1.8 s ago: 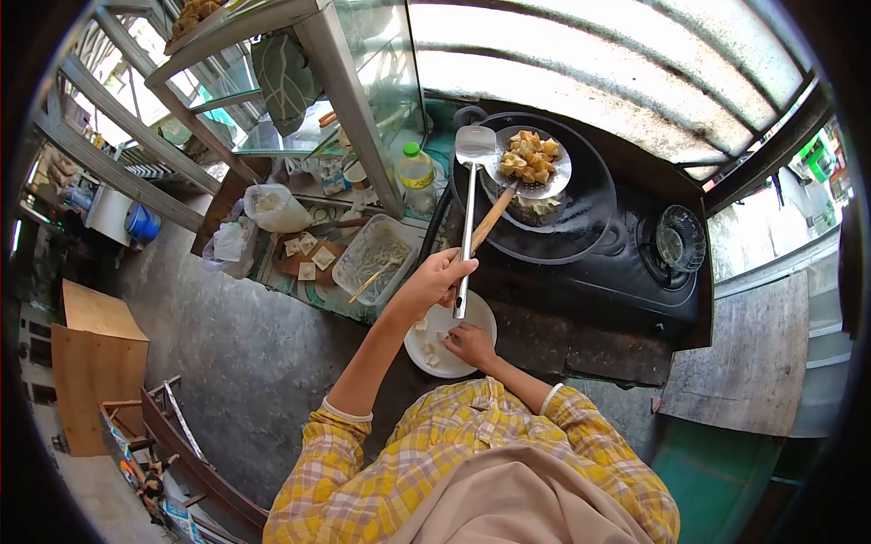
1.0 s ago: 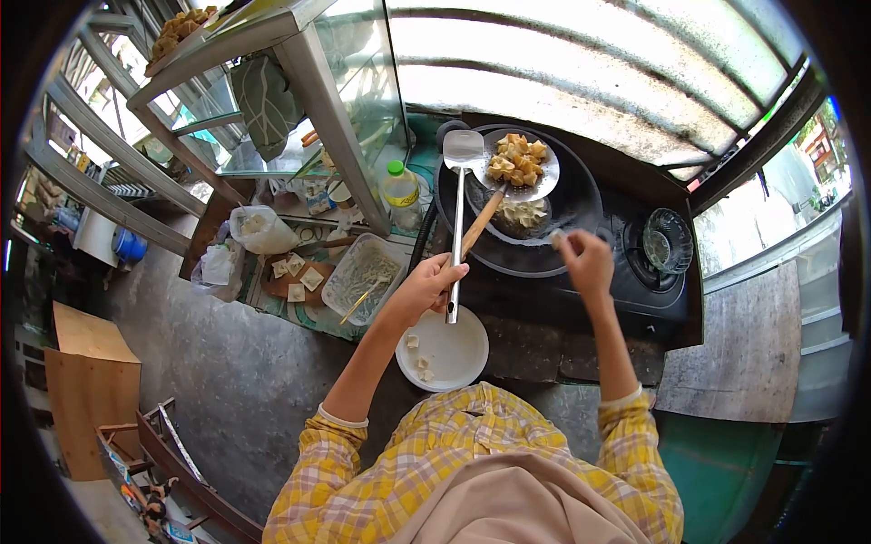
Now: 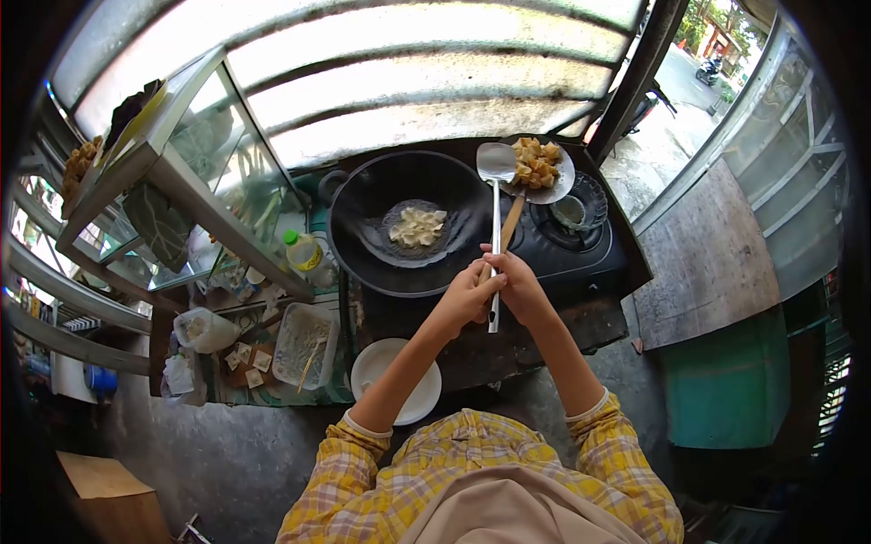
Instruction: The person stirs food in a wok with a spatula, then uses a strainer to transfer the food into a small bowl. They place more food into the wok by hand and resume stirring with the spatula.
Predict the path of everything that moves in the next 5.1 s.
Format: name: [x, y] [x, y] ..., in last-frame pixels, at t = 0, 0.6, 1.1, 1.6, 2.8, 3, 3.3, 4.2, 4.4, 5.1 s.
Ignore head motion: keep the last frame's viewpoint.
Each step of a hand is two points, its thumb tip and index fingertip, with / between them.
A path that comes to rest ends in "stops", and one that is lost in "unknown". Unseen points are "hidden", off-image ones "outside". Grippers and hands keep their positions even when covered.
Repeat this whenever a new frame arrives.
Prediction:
metal spatula: [495, 215] [580, 208] [575, 214] [583, 207] [606, 208] [610, 213] [601, 208] [580, 197] [590, 198] [576, 201]
wooden-handled strainer with fried food: [532, 180] [596, 189] [597, 198] [599, 199] [591, 200] stops
left hand: [505, 275]/[501, 274] [586, 247]/[583, 256] [566, 237]/[580, 256] [549, 235]/[582, 252] [508, 266]/[544, 271] [504, 264]/[543, 263] [503, 264]/[542, 262] [531, 268]/[548, 270] [531, 269]/[547, 271] [540, 269]/[554, 270]
right hand: [492, 255]/[481, 250] [573, 240]/[560, 236] [576, 241]/[569, 253] [584, 238]/[582, 249] [596, 239]/[600, 243] [597, 240]/[603, 240] [594, 244]/[602, 242] [582, 237]/[584, 235] [591, 246]/[598, 238] [590, 258]/[597, 241]

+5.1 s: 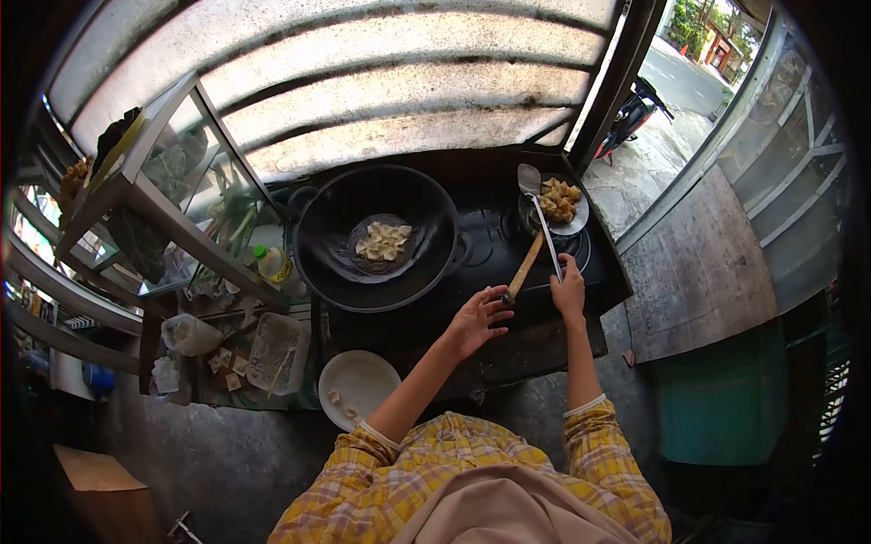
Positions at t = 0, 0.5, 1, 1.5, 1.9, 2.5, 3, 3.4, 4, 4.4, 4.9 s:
metal spatula: [542, 215] [539, 216] [527, 203] [353, 243] [355, 259] [399, 214] [442, 223] [444, 245] [434, 218] [369, 243] [419, 244]
white plate: [359, 389] [359, 389] [359, 389] [359, 389] [361, 391] [316, 374] [316, 237] [306, 210] [266, 274] [336, 399] [361, 394]
left hand: [488, 289]/[506, 290] [499, 288]/[517, 288] [494, 291]/[507, 288] [377, 355]/[381, 346] [364, 422]/[356, 424] [285, 409]/[275, 386] [275, 228]/[277, 221] [287, 196]/[278, 180] [232, 318]/[208, 290] [316, 429]/[305, 417] [346, 420]/[337, 418]
right hand: [556, 276]/[563, 257] [556, 271]/[562, 260] [548, 266]/[553, 253] [410, 332]/[408, 313] [406, 347]/[406, 325] [445, 320]/[446, 296] [478, 333]/[480, 307] [481, 351]/[483, 324] [484, 259]/[474, 239] [424, 253]/[408, 242] [467, 247]/[470, 246]

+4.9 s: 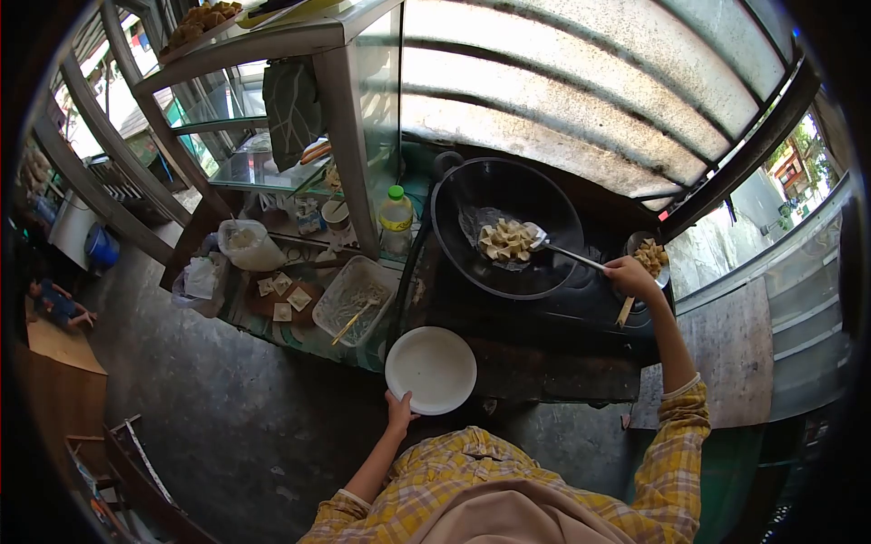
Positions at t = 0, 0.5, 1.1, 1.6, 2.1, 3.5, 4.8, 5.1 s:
metal spatula: [563, 252] [563, 266] [577, 233] [563, 231] [542, 236] [579, 230] [548, 270] [541, 234]
white plate: [430, 370] [440, 369] [445, 367] [446, 368] [448, 368] [449, 368] [440, 369] [440, 369]
batch of pale dumplings: [506, 239] [496, 233] [498, 221] [482, 230] [478, 232] [489, 228] [495, 233] [486, 223]
left hand: [410, 392]/[395, 387] [416, 388]/[406, 383] [421, 387]/[410, 382] [422, 387]/[409, 382] [422, 387]/[408, 382] [416, 396]/[397, 391] [334, 410]/[329, 408] [339, 416]/[333, 414]
right hand: [606, 271]/[603, 270] [610, 278]/[611, 284] [612, 255]/[613, 256] [615, 257]/[615, 253] [595, 261]/[593, 260] [611, 255]/[611, 252] [592, 292]/[594, 294] [582, 265]/[584, 266]

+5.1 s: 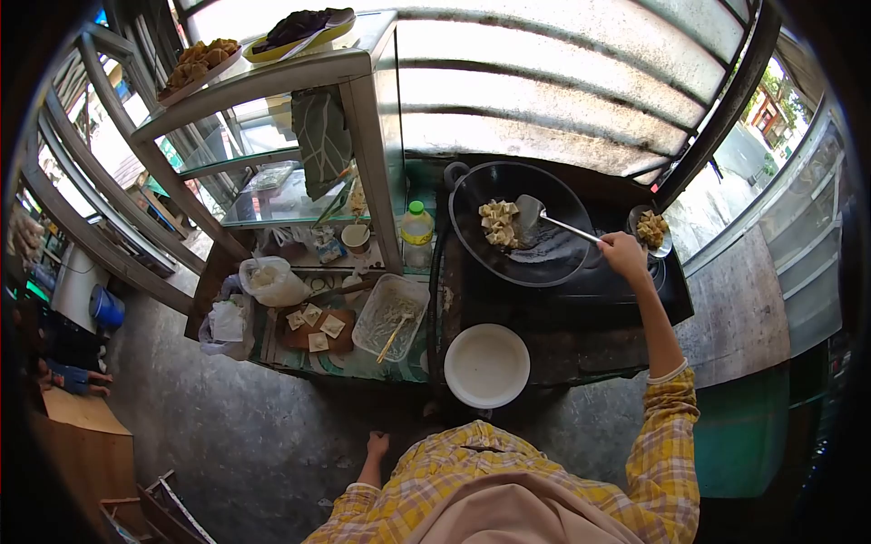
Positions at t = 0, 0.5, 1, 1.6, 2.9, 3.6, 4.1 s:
metal spatula: [558, 223] [542, 222] [544, 238] [547, 242] [547, 232] [566, 212] [566, 231]
left hand: [389, 433]/[382, 433] [402, 428]/[397, 427] stops
right hand: [599, 244]/[601, 245] [591, 244]/[590, 244] [592, 255]/[591, 257] [596, 256]/[595, 260] [601, 252]/[601, 251] [613, 242]/[613, 239] [620, 252]/[620, 250]

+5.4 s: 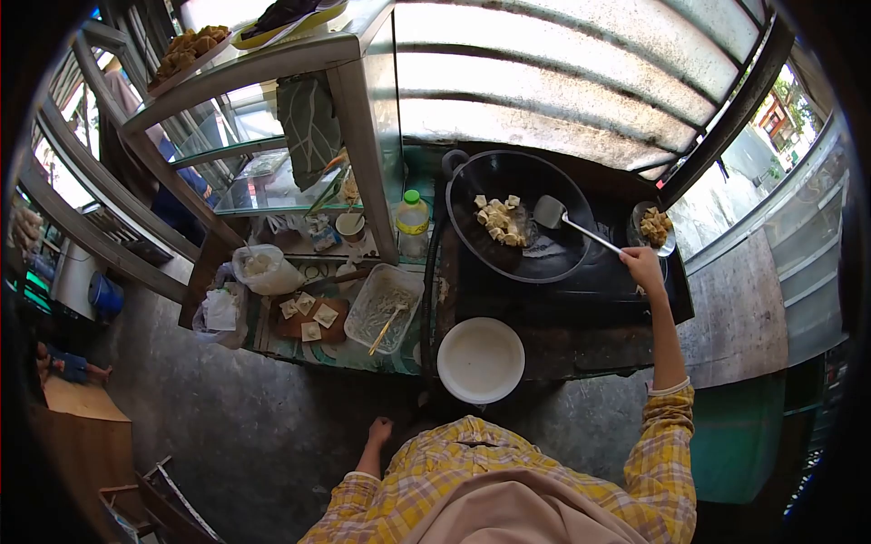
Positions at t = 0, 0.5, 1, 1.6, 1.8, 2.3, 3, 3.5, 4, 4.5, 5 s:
metal spatula: [578, 227] [569, 218] [574, 222] [565, 227] [577, 222] [569, 227] [568, 224] [562, 218] [547, 212] [569, 224] [560, 216]
right hand: [620, 255]/[619, 254] [619, 251]/[618, 248] [620, 251]/[618, 250] [614, 253]/[612, 253] [618, 251]/[618, 251] [619, 251]/[616, 255] [616, 252]/[614, 255] [617, 253]/[616, 249] [599, 246]/[598, 243] [622, 254]/[621, 253] [612, 250]/[612, 249]

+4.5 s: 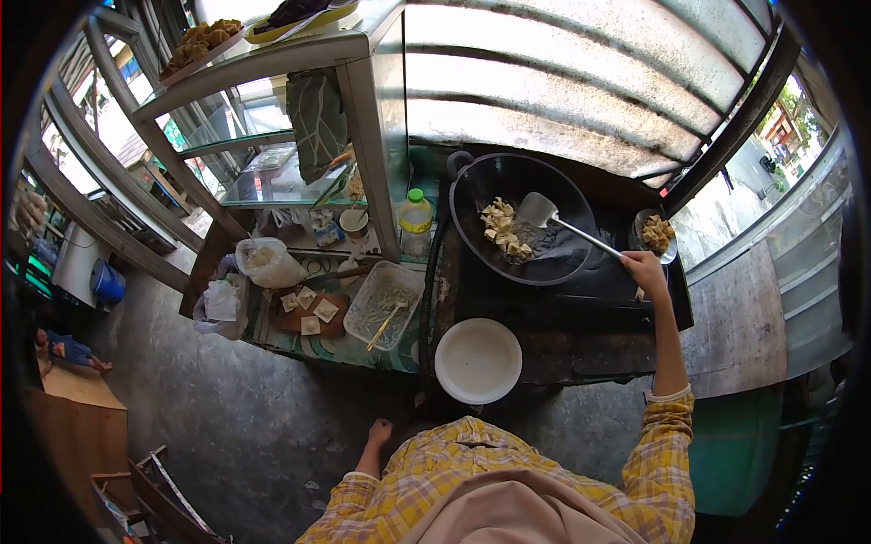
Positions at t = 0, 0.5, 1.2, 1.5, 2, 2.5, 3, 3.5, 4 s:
metal spatula: [570, 227] [561, 219] [575, 236] [576, 233] [566, 230] [580, 248] [568, 232] [577, 228] [572, 224]

